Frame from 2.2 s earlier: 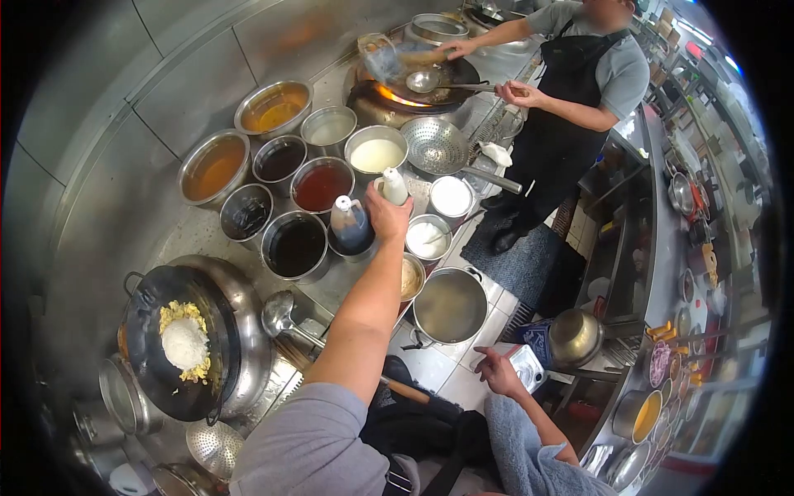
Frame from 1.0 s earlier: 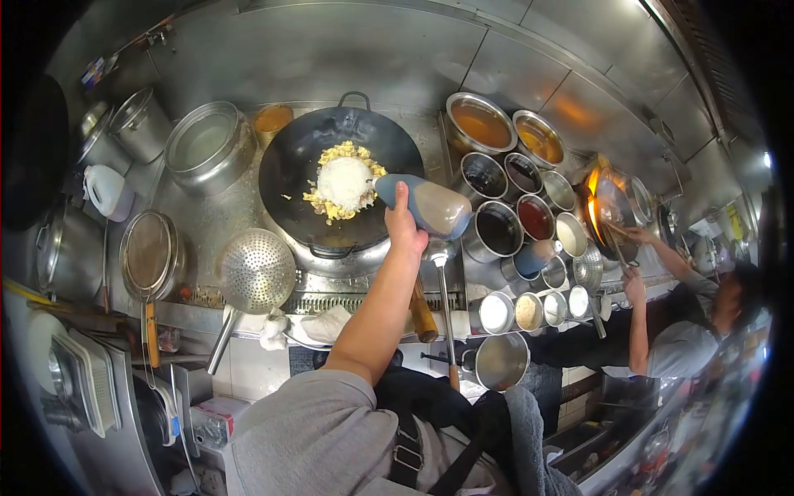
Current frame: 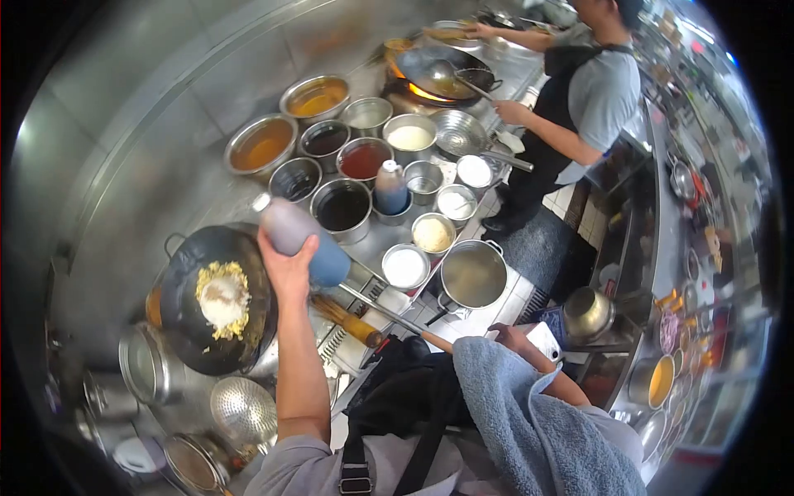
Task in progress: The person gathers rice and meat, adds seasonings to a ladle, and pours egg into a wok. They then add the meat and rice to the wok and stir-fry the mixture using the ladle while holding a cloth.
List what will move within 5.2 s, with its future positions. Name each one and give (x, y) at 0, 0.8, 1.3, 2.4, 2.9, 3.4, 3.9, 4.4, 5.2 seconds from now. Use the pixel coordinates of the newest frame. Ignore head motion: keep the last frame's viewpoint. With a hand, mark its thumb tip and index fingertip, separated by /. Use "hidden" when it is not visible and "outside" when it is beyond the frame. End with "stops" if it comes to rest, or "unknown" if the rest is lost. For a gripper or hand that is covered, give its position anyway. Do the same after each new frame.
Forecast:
translucent sauce squeeze bottle: (304, 241) (431, 168) (415, 176) stops
steel ladle with wooden handle: (378, 308) (376, 317) (364, 267) (157, 253) (158, 254) (185, 291) (191, 279) (188, 263) (187, 271)
black wok: (216, 299) (216, 299) (216, 299) (216, 299) (218, 300) (219, 300) (220, 309) (231, 316) (219, 300)
white cloth: (289, 434) (289, 434) (289, 434) (271, 448) (243, 369) (247, 367) (250, 384) (269, 399) (246, 369)
left hand: (317, 235)/(273, 216) (439, 172)/(411, 148) (243, 430)/(225, 427) (250, 449)/(261, 442) (223, 364)/(240, 360) (237, 362)/(243, 360) (244, 381)/(248, 378) (262, 396)/(260, 387) (237, 361)/(242, 360)
right hand: (501, 339)/(491, 326) (470, 347)/(469, 321) (426, 326)/(413, 303) (57, 303)/(68, 298) (72, 293)/(83, 289) (103, 311)/(111, 302) (98, 282)/(105, 281) (95, 273)/(105, 274) (107, 297)/(118, 293)

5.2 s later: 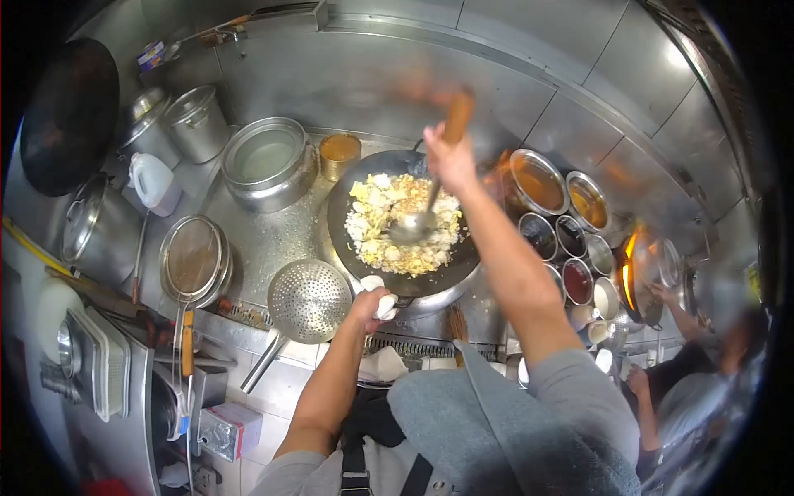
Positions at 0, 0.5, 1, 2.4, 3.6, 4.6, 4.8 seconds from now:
steel ladle with wooden handle: (435, 186) (457, 169) (462, 204) (455, 171) (453, 182) (441, 205) (517, 162)
black wok: (404, 223) (403, 224) (403, 237) (397, 261) (405, 222) (403, 236) (390, 267)
white cloth: (380, 296) (378, 294) (378, 308) (364, 350) (382, 294) (371, 319) (347, 367)
left hand: (388, 287)/(390, 289) (386, 288)/(388, 286) (383, 298)/(386, 300) (377, 333)/(380, 326) (388, 288)/(390, 285) (378, 318)/(382, 313) (363, 348)/(366, 343)
right hand: (431, 127)/(440, 140) (448, 130)/(453, 142) (495, 124)/(493, 149) (459, 82)/(466, 104) (441, 134)/(454, 153) (464, 125)/(471, 143) (561, 42)/(561, 82)

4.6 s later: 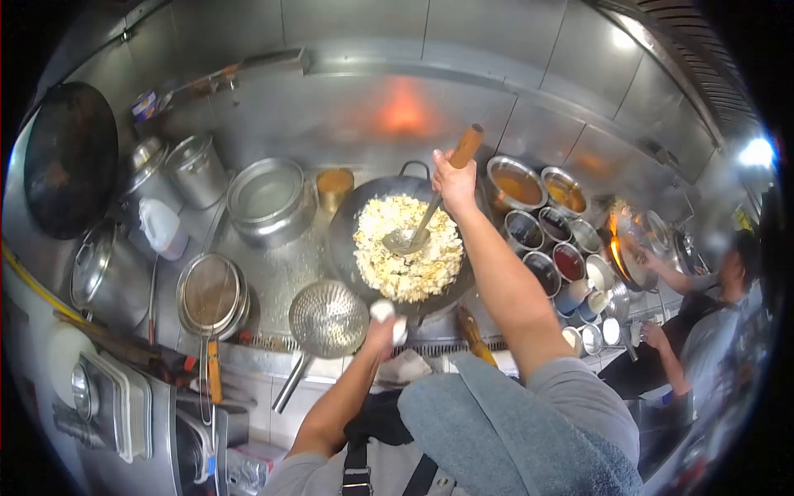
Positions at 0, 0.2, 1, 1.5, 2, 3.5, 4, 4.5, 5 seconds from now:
steel ladle with wooden handle: (435, 202) (484, 153) (449, 175) (421, 189) (386, 203) (456, 201) (467, 181) (425, 189) (439, 181)
black wok: (406, 246) (399, 271) (402, 264) (401, 234) stops
white cloth: (390, 320) (376, 362) (386, 344) (336, 342) (274, 372) (396, 312) (401, 299) stops
left hand: (396, 317)/(398, 314) (387, 342)/(389, 338) (394, 331)/(396, 324) (339, 344)/(340, 329) (283, 366)/(284, 361) (386, 293)/(404, 304) (405, 290)/(404, 288) stops
right hand: (442, 137)/(450, 150) (499, 63)/(504, 91) (449, 109)/(455, 125) (411, 137)/(421, 146) (368, 167)/(385, 185) (456, 151)/(460, 164) (483, 139)/(485, 150) (414, 152)/(424, 161) (443, 152)/(450, 165)

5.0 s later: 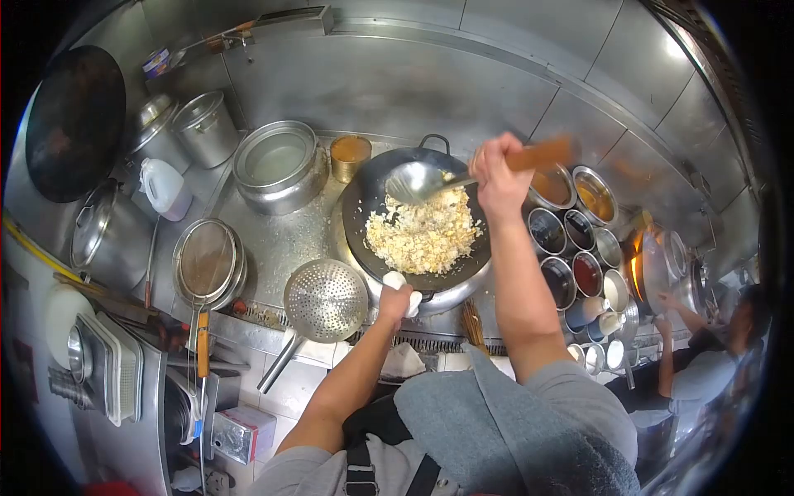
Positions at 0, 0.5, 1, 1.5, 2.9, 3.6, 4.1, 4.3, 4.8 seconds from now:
steel ladle with wooden handle: (465, 177) (453, 181) (459, 173) (450, 189) (522, 197) (495, 188) (515, 161) (497, 171) (443, 165)
right hand: (475, 143)/(482, 160) (460, 128)/(465, 143) (461, 137)/(465, 157) (449, 131)/(453, 155) (541, 146)/(540, 162) (512, 137)/(516, 151) (524, 115)/(529, 130) (512, 124)/(516, 136) (438, 134)/(443, 148)

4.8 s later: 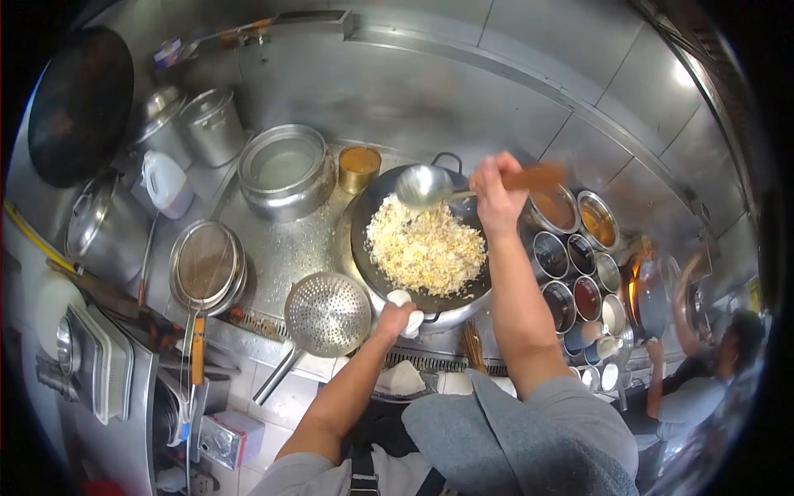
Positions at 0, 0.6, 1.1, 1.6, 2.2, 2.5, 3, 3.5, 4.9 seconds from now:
steel ladle with wooden handle: (469, 192) (547, 216) (544, 239) (489, 245) (520, 209) (479, 257) (505, 224) (485, 205) (525, 229)
black wok: (424, 238) (410, 283) (415, 293) (429, 258) (415, 290) (425, 266) (432, 245) stops
white cloth: (407, 311) (388, 363) (390, 382) (410, 332) (382, 388) (408, 340) (398, 312) stops
left hand: (411, 301)/(404, 306) (400, 348)/(403, 342) (404, 366)/(403, 356) (417, 329)/(419, 327) (395, 376)/(394, 365) (415, 337)/(411, 335) (408, 300)/(405, 305) (414, 297)/(411, 300) (409, 300)/(414, 305)
right hand: (467, 159)/(470, 174) (616, 124)/(615, 156) (603, 153)/(604, 171) (530, 170)/(532, 186) (574, 106)/(566, 137) (519, 163)/(517, 187) (524, 164)/(526, 177) (463, 168)/(474, 179) (546, 174)/(544, 186)

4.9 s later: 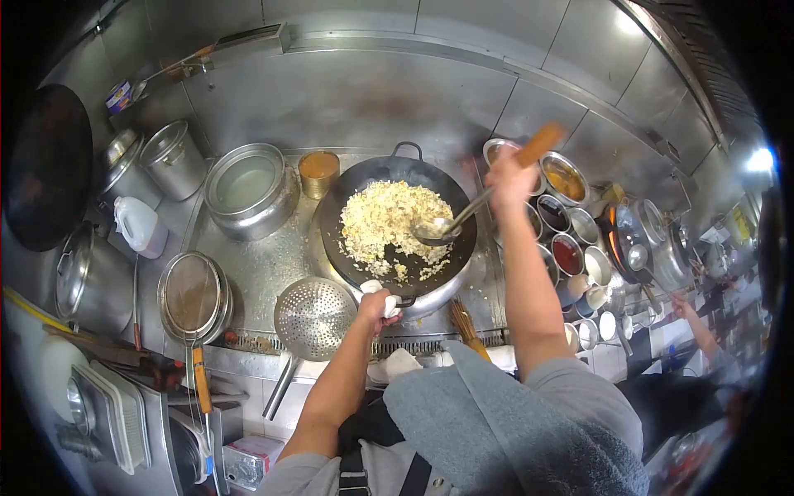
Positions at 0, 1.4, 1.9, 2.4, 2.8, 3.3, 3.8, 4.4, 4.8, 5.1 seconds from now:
steel ladle with wooden handle: (481, 197) (433, 200) (444, 204) (444, 197) (430, 216) (438, 208) (429, 185) (407, 201) (412, 208) (413, 213)
black wok: (398, 227) (391, 233) (388, 256) (389, 265) (389, 258) (386, 234) (394, 230) (393, 233) stops
white cloth: (382, 298) (380, 298) (376, 332) (373, 342) (384, 327) (383, 297) (384, 297) (377, 309) (305, 397) (302, 395)
left hand: (389, 289)/(394, 292) (389, 294)/(393, 294) (384, 329)/(384, 326) (382, 342)/(382, 337) (391, 325)/(391, 319) (393, 290)/(393, 289) (390, 289)/(391, 290) (373, 292)/(383, 304) (291, 382)/(306, 382) (295, 385)/(304, 387)
right hand: (492, 141)/(492, 152) (448, 141)/(453, 151) (466, 132)/(473, 143) (471, 113)/(476, 131) (444, 146)/(451, 158) (462, 150)/(469, 162) (412, 135)/(422, 148) (401, 154)/(407, 167) (414, 152)/(422, 164) (414, 161)/(422, 171)

